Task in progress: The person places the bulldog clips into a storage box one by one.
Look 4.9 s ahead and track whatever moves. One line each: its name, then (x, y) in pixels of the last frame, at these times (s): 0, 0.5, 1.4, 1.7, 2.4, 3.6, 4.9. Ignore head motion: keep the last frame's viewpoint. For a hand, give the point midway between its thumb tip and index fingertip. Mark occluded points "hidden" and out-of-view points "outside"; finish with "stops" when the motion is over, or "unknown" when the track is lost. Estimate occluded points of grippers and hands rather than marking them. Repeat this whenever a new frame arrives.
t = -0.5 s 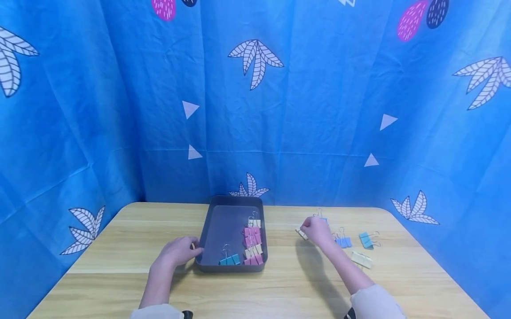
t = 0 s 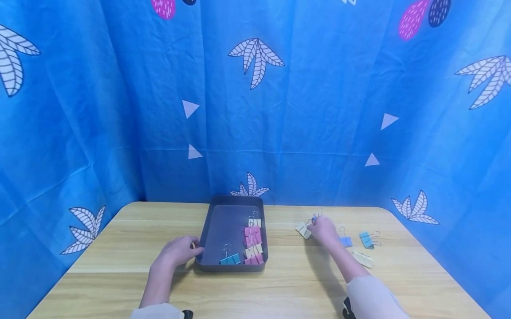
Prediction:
pale yellow bulldog clip: (303, 230) (303, 230) (302, 230) (303, 231) (301, 231) (290, 229) (281, 226)
right hand: (309, 231) (306, 231) (305, 231) (305, 230) (303, 228) (290, 226) (281, 222)

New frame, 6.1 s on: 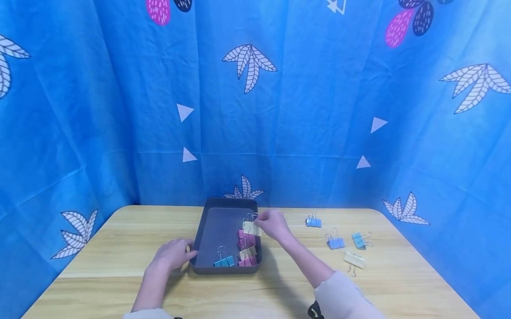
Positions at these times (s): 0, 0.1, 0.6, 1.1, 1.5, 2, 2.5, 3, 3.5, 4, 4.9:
pale yellow bulldog clip: (252, 228) (250, 229) (240, 233) (232, 236) (229, 242) (227, 251) stops
right hand: (252, 224) (250, 225) (239, 228) (231, 230) (226, 236) (223, 245) (224, 244) (225, 244) (233, 235) (249, 224) (293, 215)

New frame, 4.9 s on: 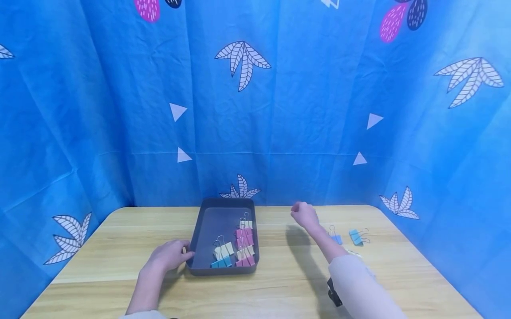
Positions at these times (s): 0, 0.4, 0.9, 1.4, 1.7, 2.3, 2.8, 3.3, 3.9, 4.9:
blue bulldog clip: (310, 220) (310, 220) (308, 220) (307, 219) (305, 220) (303, 220) (301, 219) (297, 217) (291, 217) (278, 220)
right hand: (290, 214) (306, 212) (315, 217) (311, 222) (310, 222) (307, 223) (305, 219) (301, 215) (292, 216) (278, 217)

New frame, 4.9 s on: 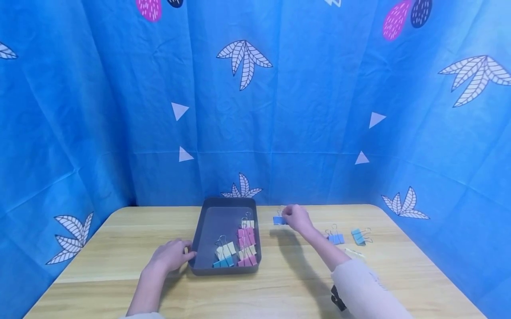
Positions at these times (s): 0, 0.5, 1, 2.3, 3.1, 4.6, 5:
blue bulldog clip: (280, 221) (274, 220) (265, 221) (236, 222) (227, 230) (227, 239) (227, 239)
right hand: (280, 217) (274, 217) (265, 218) (235, 218) (226, 225) (238, 219) (260, 219)

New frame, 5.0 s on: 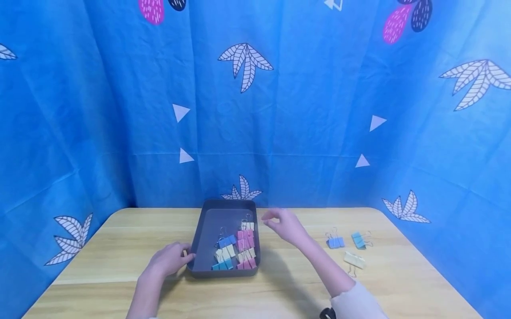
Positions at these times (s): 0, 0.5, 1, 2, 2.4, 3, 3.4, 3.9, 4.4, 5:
right hand: (260, 221) (292, 221) (315, 219) (355, 257) (353, 261) (347, 262) (352, 264) (349, 265) (353, 263) (354, 259)

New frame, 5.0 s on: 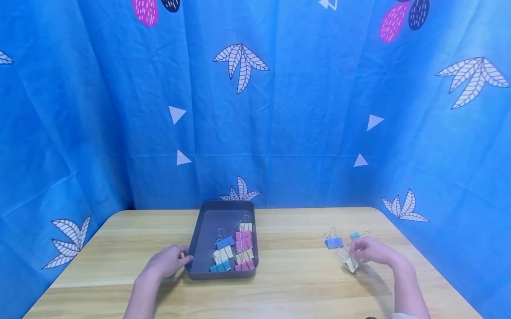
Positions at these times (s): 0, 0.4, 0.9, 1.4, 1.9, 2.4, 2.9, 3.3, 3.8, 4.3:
pale yellow bulldog clip: (351, 264) (350, 259) (345, 250) (328, 247) (313, 240) (298, 235) (284, 231) (275, 227) (267, 226) (256, 224)
right hand: (352, 259) (349, 254) (344, 245) (325, 241) (313, 234) (298, 229) (285, 225) (275, 222) (265, 220) (256, 218)

